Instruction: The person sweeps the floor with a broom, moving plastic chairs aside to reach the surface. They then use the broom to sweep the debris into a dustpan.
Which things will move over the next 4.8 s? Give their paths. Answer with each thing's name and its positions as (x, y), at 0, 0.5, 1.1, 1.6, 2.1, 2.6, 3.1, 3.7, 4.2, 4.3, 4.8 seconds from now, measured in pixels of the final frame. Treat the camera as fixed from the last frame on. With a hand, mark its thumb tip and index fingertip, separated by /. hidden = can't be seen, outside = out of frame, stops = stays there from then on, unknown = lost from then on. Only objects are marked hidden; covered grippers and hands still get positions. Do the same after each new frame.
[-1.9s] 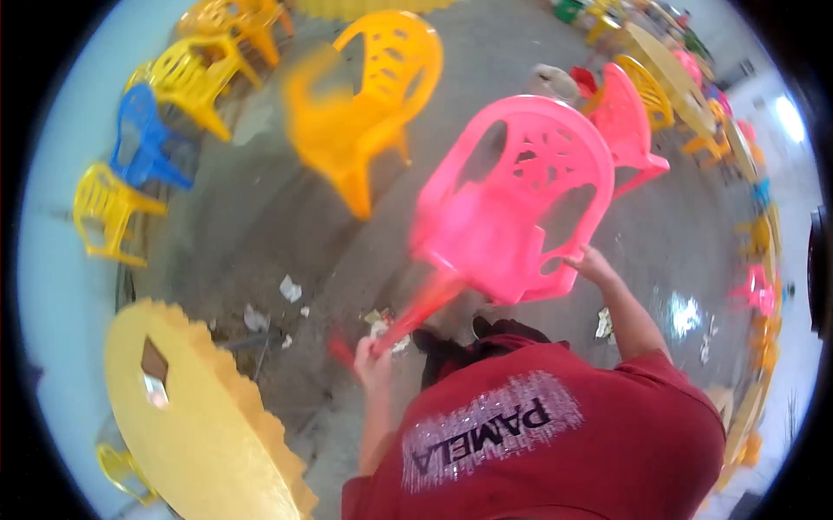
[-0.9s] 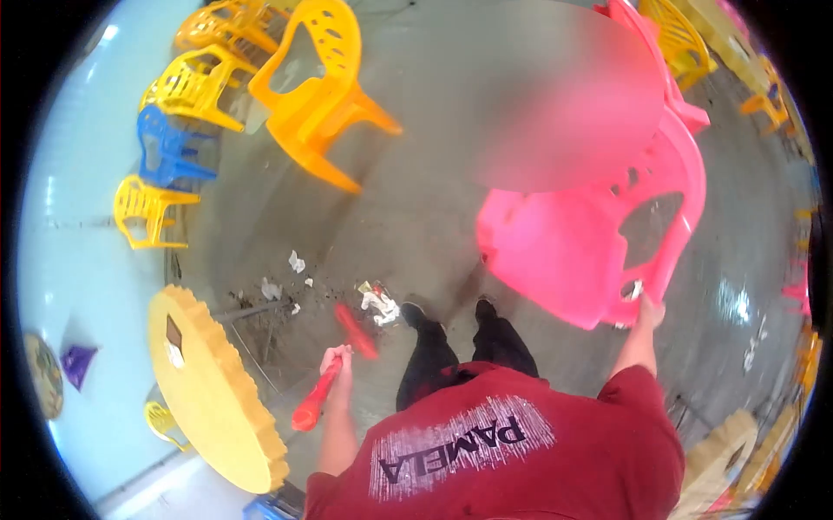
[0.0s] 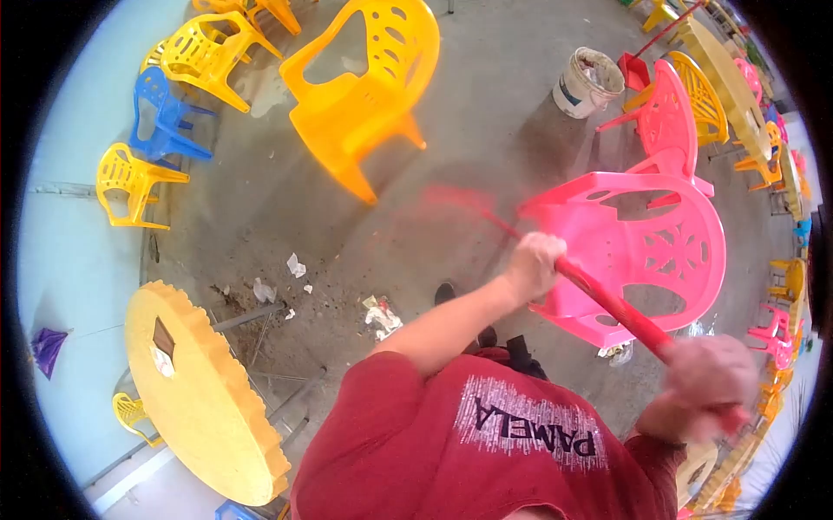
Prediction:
red broom: (573, 273) (496, 300) (526, 273) (490, 118) (471, 164) (410, 134) (390, 106) (325, 117) (260, 247) (245, 232) (362, 319)
orange plastic chair: (362, 97) (362, 97) (362, 97) (362, 97) (362, 97) (372, 75) (455, 8) (319, 10) hidden hidden hidden
pile of crumpled paper debris: (381, 317) (381, 317) (381, 317) (381, 317) (381, 317) (381, 317) (381, 317) (381, 317) (293, 334) (289, 323) (357, 257)
left hand: (571, 260)/(556, 258) (507, 311)/(487, 307) (540, 300)/(519, 296) (506, 127)/(493, 136) (461, 167)/(454, 179) (397, 141)/(397, 151) (386, 112)/(387, 122) (354, 137)/(356, 143) (282, 245)/(290, 254) (266, 221)/(273, 229) (389, 316)/(403, 317)
right hand: (710, 423)/(698, 399) (674, 338)/(656, 346) (673, 347)/(667, 319) (503, 156)/(532, 129) (543, 50)/(507, 35) (423, 13)/(427, 15) outside (280, 11)/(288, 11) (191, 179)/(193, 177) (158, 158)/(166, 151) (275, 279)/(274, 283)

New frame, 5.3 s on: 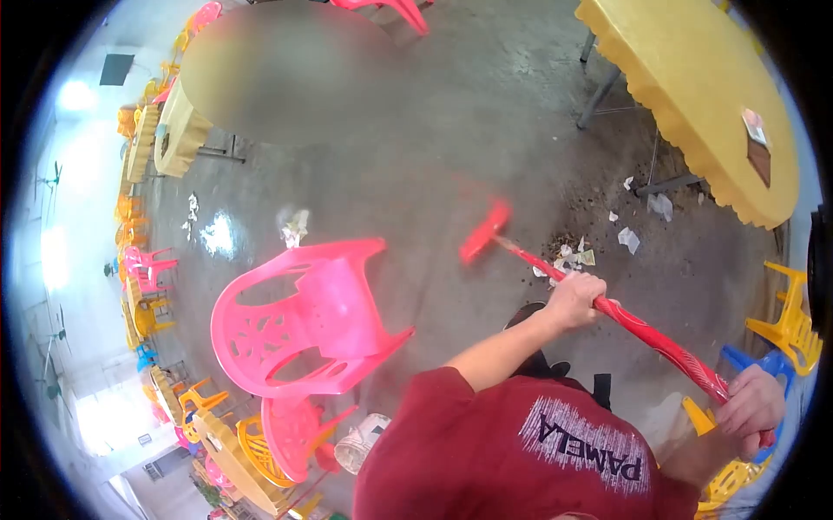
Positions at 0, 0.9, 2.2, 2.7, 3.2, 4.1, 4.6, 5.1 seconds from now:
red broom: (605, 305) (645, 321) (685, 395) (739, 418) (755, 380) (776, 331) (772, 353) (772, 361)
left hand: (615, 306)/(593, 301) (630, 304)/(613, 299) (663, 384)/(656, 372) (720, 399)/(722, 388) (738, 358)/(741, 350) (759, 311)/(761, 306) (757, 356)/(760, 346) (755, 362)/(758, 351)
right hand: (744, 431)/(742, 427) (721, 444)/(714, 447) outside outside/(715, 519) (747, 459)/(741, 457) (780, 388)/(780, 391) unknown

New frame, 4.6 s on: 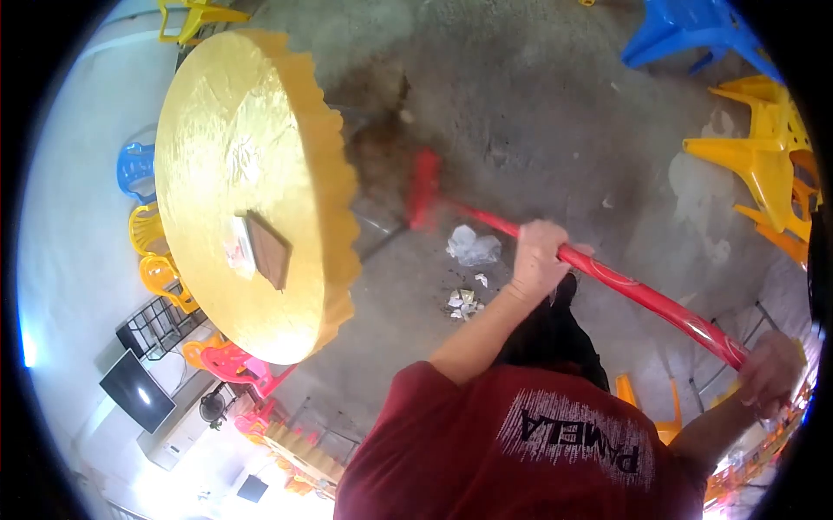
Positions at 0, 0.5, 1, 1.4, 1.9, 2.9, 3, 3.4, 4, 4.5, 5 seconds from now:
red broom: (573, 257) (584, 278) (587, 355) (599, 340) (631, 391) (527, 466) (502, 456) (477, 470) (471, 487) (485, 489) (499, 496)
pile of crumpled paper debris: (463, 304) (463, 304) (463, 304) (463, 304) (463, 304) (463, 304) (463, 304) (463, 304) (463, 304) (429, 433) (460, 441)
left hand: (584, 248)/(558, 248) (593, 258)/(567, 260) (590, 317)/(565, 319) (598, 279)/(576, 280) (632, 333)/(612, 332) (550, 418)/(532, 417) (527, 402)/(510, 403) (508, 423)/(493, 421) (502, 449)/(487, 443) (513, 444)/(506, 437) (521, 452)/(510, 452)
right hand: (760, 417)/(755, 402) (741, 424)/(741, 413) (700, 474)/(696, 467) (665, 482)/(663, 477) (681, 501)/(673, 506) outside outside outside outside outside outside

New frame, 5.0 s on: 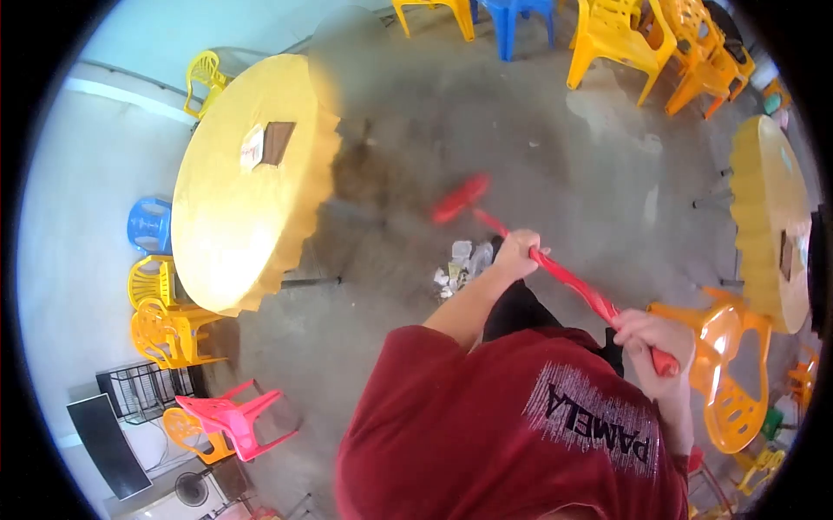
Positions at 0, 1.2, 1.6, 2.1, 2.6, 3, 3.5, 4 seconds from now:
red broom: (547, 264) (480, 412) (473, 476) (473, 495) (491, 500) (497, 507) outside (469, 488)
pile of crumpled paper debris: (461, 269) (459, 346) (445, 380) (456, 400) (472, 401) (469, 407) (490, 332) (490, 332)
left hand: (548, 254)/(531, 254) (498, 380)/(485, 375) (493, 461)/(480, 448) (492, 472)/(481, 463) (502, 479)/(496, 469) (511, 482)/(506, 474) (463, 499)/(447, 492) (467, 486)/(460, 480)
right hand: (633, 340)/(633, 342) outside outside outside outside outside outside outside

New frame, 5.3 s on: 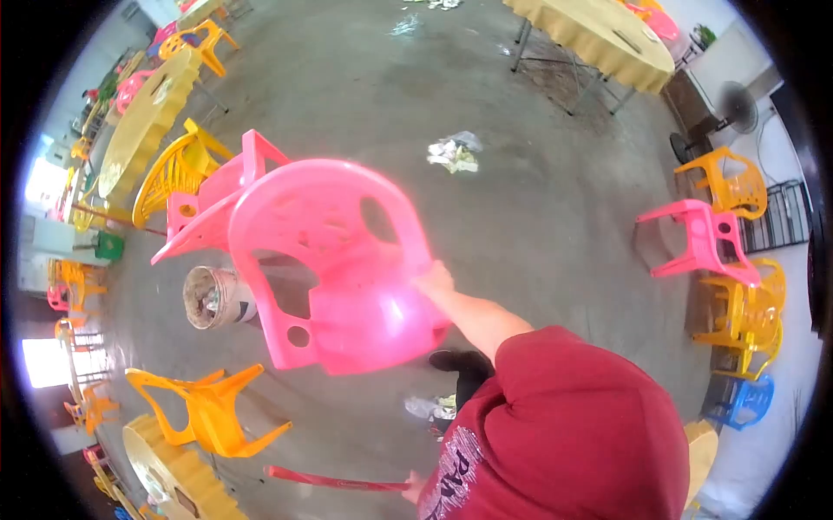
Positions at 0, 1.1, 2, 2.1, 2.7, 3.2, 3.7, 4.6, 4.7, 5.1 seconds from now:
red broom: (364, 485) (502, 336) (291, 286) (294, 290) (254, 286) (205, 270) (208, 153) (176, 179) (180, 177) (198, 185)
pink plastic chair: (345, 273) (652, 200) stops
pink plastic chair: (215, 201) (215, 201) (215, 201) (215, 201) (220, 211) (255, 112) (255, 76) (184, 60) stops
left hand: (412, 471)/(419, 477) (502, 356)/(496, 359) (329, 306)/(333, 320) (330, 304)/(335, 317) (293, 271)/(300, 277) (238, 254)/(239, 258) (223, 151)/(225, 159) (193, 162)/(197, 166) (195, 158)/(200, 160) (212, 157)/(219, 154)
right hand: (408, 275)/(429, 265) (620, 255)/(614, 240) (297, 192)/(284, 166) (273, 196)/(255, 171) (244, 208)/(241, 210) (293, 64)/(289, 77) (296, 38)/(298, 35) (203, 126)/(187, 134) (207, 136)/(192, 147) (208, 111)/(209, 114)

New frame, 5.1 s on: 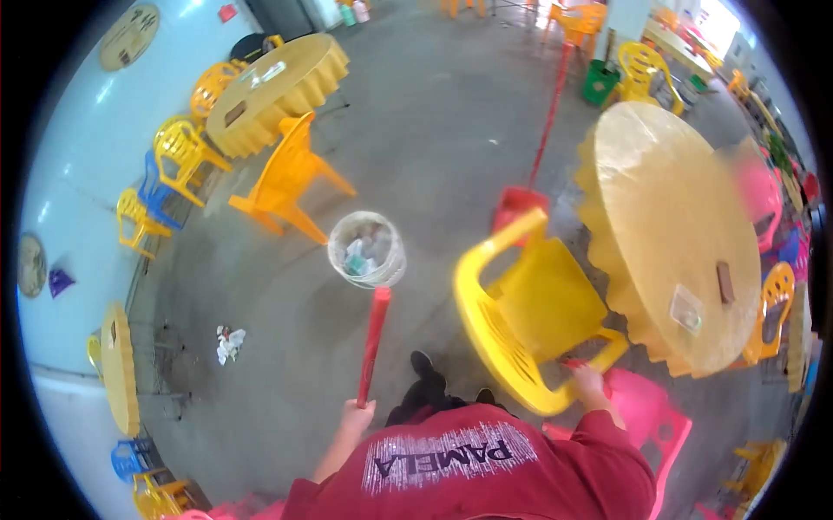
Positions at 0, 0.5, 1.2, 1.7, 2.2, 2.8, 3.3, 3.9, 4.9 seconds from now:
red broom: (370, 361) (327, 308) (299, 267) (303, 238) (241, 302) (225, 362) (185, 302) (208, 256) (178, 269)
yellow plastic chair: (536, 309) (523, 297) (523, 297) hidden hidden hidden hidden hidden hidden
red long-handled dustpan: (523, 208) (523, 208) (521, 210) (499, 179) (313, 227) (283, 351) (295, 360) (306, 350) (263, 389)
left hand: (375, 403)/(369, 412) (330, 358)/(327, 364) (316, 301)/(312, 312) (312, 275)/(313, 287) (253, 327)/(260, 330) (234, 383)/(239, 387) (187, 304)/(183, 311) (227, 297)/(222, 287) (180, 377)/(183, 378)
right hand: (576, 380)/(576, 376) (579, 190)/(584, 199) (563, 77)/(562, 73) (506, 7)/(510, 18) (128, 17)/(142, 16) (198, 310)/(194, 307) (182, 325)/(192, 338) (205, 267)/(207, 267) (178, 269)/(179, 268)

